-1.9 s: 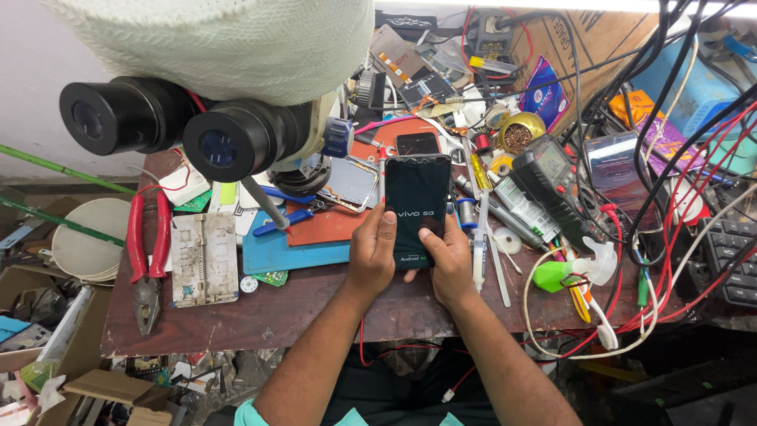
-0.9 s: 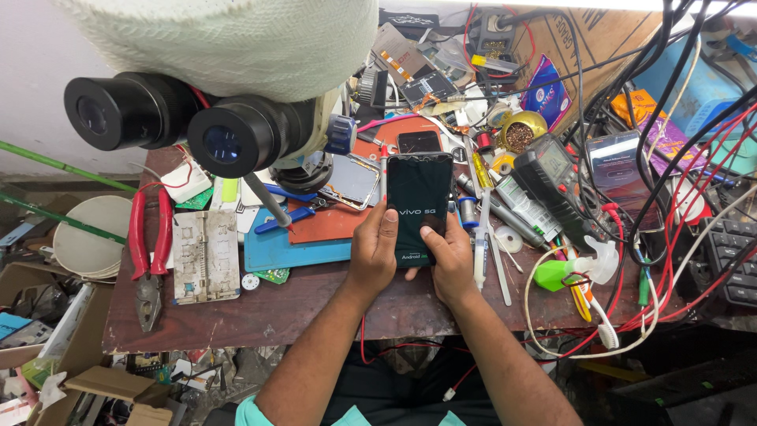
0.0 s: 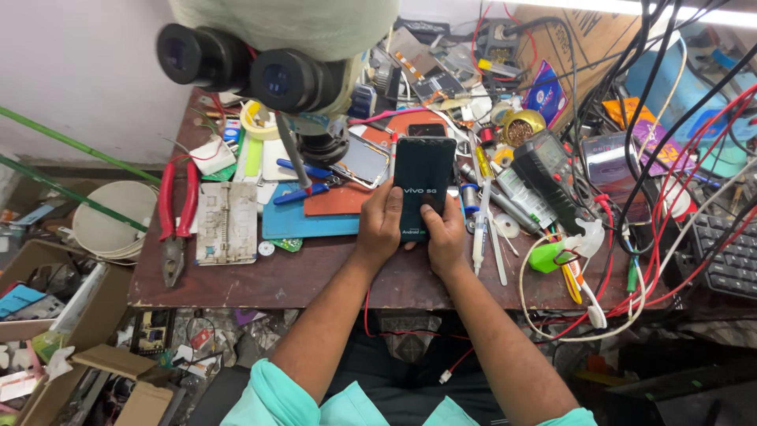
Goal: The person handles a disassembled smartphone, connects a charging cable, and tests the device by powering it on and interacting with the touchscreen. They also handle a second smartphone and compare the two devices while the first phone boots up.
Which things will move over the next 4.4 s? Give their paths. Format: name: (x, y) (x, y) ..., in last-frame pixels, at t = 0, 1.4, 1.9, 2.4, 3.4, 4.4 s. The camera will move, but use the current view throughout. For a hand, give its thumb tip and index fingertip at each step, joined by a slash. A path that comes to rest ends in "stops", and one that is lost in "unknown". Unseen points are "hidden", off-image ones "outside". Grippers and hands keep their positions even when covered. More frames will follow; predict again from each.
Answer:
black vivo smartphone: (422, 189) (416, 141) (423, 148) stops
left hand: (397, 187)/(411, 182) (391, 139)/(408, 142) (400, 144)/(412, 160) stops
right hand: (424, 203)/(419, 189) (430, 150)/(418, 141) (424, 176)/(429, 145) (422, 177)/(428, 145) stops

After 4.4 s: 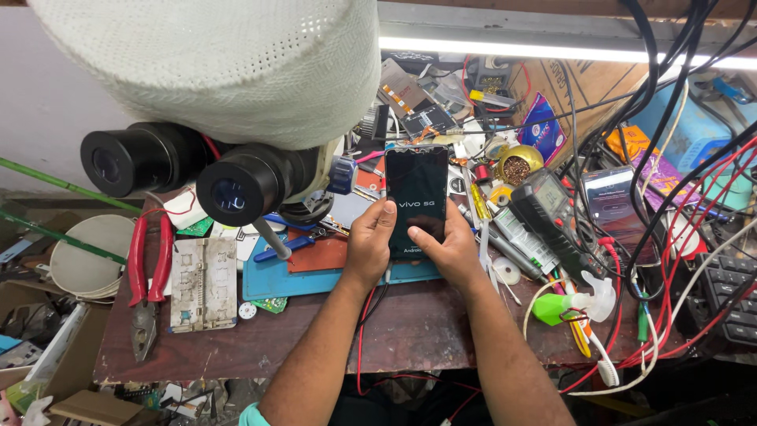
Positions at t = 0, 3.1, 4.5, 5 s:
black vivo smartphone: (416, 202) (403, 207) hidden (390, 180)
left hand: (391, 204)/(407, 216) (385, 202)/(398, 200) (399, 191)/(412, 163) (402, 215)/(401, 179)

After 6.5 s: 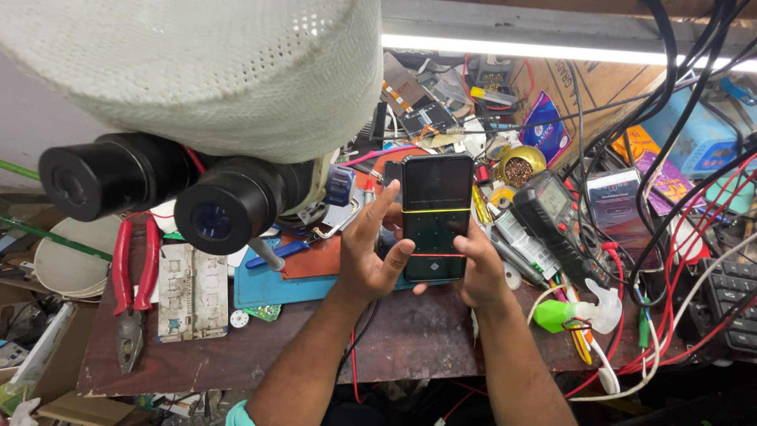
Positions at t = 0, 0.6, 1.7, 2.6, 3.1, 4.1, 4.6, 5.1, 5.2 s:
smartphone with yellow and red rubber bands: (436, 218) (453, 200) (435, 212) (424, 216) (415, 222) (439, 214) (443, 214) (433, 212) (433, 212)
left hand: (413, 243)/(395, 183) (434, 271)/(417, 185) (410, 257)/(391, 173) (431, 249)/(399, 194) (395, 224)/(372, 189) (408, 251)/(398, 181) (410, 252)/(403, 183) (404, 246)/(391, 179) (404, 246)/(391, 179)
right hand: (460, 241)/(428, 204) (451, 248)/(457, 190) (436, 263)/(449, 193) (435, 260)/(438, 204) (426, 266)/(432, 207) (429, 268)/(452, 192) (452, 236)/(447, 193) (424, 273)/(441, 195) (424, 274)/(442, 195)

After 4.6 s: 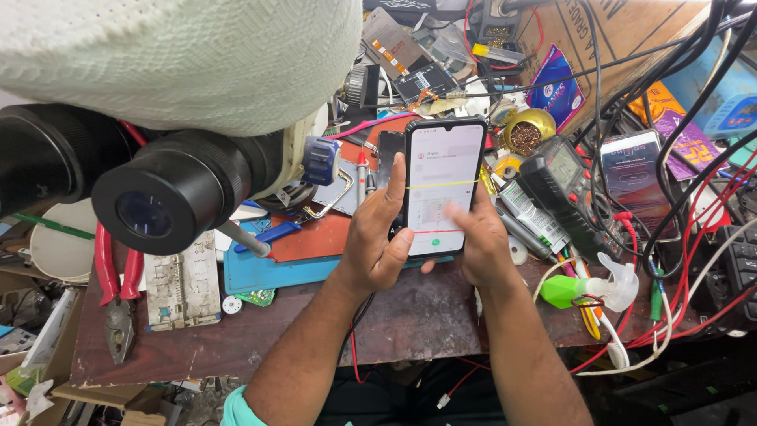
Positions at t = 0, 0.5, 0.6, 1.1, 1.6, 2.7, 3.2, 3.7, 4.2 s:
smartphone with yellow and red rubber bands: (442, 189) (432, 187) (431, 187) (431, 188) (438, 199) (440, 200) (449, 207) (450, 207) (453, 211)
left hand: (408, 233)/(397, 157) (400, 226)/(384, 152) (401, 226)/(384, 152) (394, 217)/(383, 152) (405, 202)/(396, 151) (409, 203)/(401, 154) (417, 210)/(415, 161) stops
right hand: (453, 212)/(447, 166) (423, 254)/(441, 168) (423, 254)/(441, 168) (429, 262)/(443, 168) (483, 195)/(429, 182) (491, 195)/(431, 182) (498, 202)/(426, 181) (499, 203)/(425, 180) (508, 195)/(431, 174)

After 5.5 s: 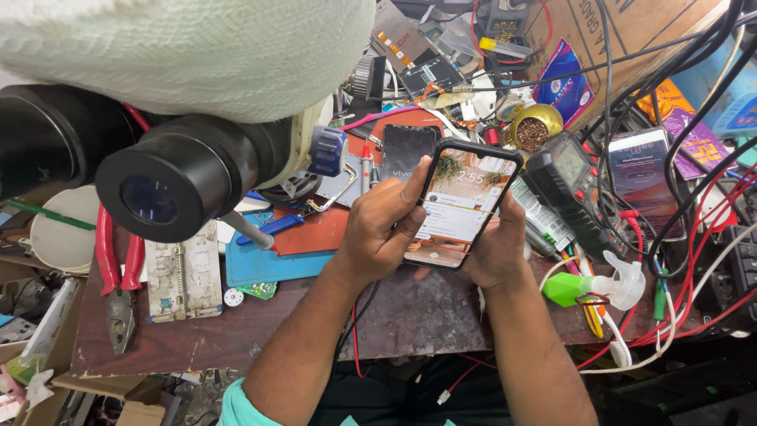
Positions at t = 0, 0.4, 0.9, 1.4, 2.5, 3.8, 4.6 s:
smartphone with yellow and red rubber bands: (461, 205) (545, 164) (462, 188) (402, 168) (402, 170) (392, 171) (393, 171)
smartphone with reddish sunset screen: (646, 181) (646, 181) (646, 181) (646, 181) hidden (479, 184) (484, 186)
white charging cable with blue tape: (598, 370) (598, 370) (598, 370) (598, 370) (640, 376) (493, 317) (492, 319)
left hand: (427, 211)/(426, 157) (378, 189)/(382, 137) (419, 199)/(414, 156) (374, 172)/(387, 152) (357, 169)/(378, 136) (362, 173)/(374, 134) (362, 175)/(367, 134)
right hand: (515, 186)/(437, 170) (596, 178)/(514, 149) (526, 180)/(442, 174) outside (718, 300)/(743, 292) (453, 233)/(482, 174) (455, 238)/(487, 170)

